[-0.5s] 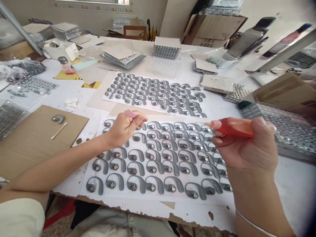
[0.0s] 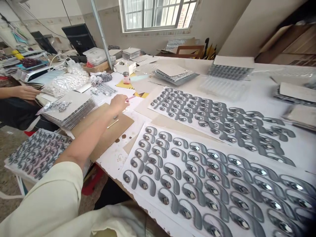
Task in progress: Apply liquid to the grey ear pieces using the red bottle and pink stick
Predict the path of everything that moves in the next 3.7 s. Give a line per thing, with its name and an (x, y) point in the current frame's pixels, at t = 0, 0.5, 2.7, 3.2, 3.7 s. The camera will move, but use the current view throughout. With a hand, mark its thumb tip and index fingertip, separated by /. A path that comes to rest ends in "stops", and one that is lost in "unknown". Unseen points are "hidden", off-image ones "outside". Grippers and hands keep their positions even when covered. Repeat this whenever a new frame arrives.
pink stick: (130, 98) (135, 100) (172, 116) (146, 109) (158, 97)
crumpled white tissue: (139, 107) (147, 107) (170, 122) (146, 113) (154, 116)
left hand: (132, 105)/(131, 104) (141, 107)/(138, 110) (165, 120)/(166, 120) (143, 112)/(143, 110) (165, 102)/(163, 104)

